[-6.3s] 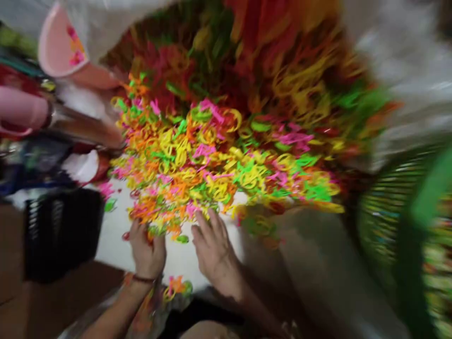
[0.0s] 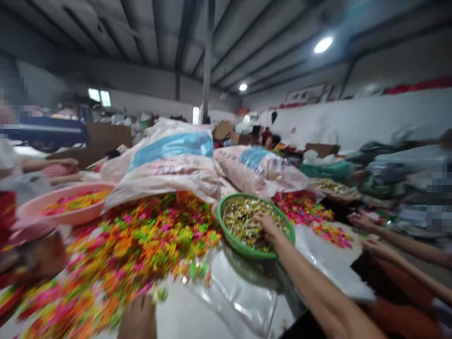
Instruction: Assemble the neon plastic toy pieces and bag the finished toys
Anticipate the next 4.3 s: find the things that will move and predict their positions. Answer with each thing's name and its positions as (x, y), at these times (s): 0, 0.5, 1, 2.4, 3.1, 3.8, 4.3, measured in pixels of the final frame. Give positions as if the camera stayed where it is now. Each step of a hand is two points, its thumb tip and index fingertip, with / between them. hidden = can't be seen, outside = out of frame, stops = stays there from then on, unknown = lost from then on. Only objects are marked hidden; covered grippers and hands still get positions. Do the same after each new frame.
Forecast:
handful of small striped sticks: (260, 218) (190, 276) (179, 279) (176, 287) stops
right hand: (256, 217)/(256, 216) (185, 291)/(181, 273) (173, 274)/(172, 259) outside (172, 332)/(173, 329) (174, 338)/(174, 333) outside

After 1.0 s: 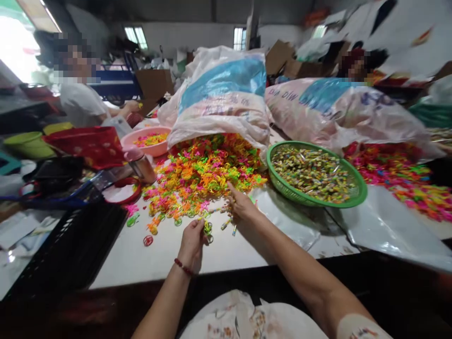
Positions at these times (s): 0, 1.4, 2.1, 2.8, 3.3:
yellow and green plastic toy piece: (207, 231) (218, 236) (221, 235) stops
left hand: (209, 217)/(204, 225) (217, 225)/(215, 232) (218, 226)/(217, 233) (219, 230)/(217, 236) (217, 230)/(217, 238)
right hand: (226, 200)/(223, 190) (223, 240)/(221, 239) (230, 232)/(229, 231) (232, 235)/(231, 233) (230, 241)/(227, 239)

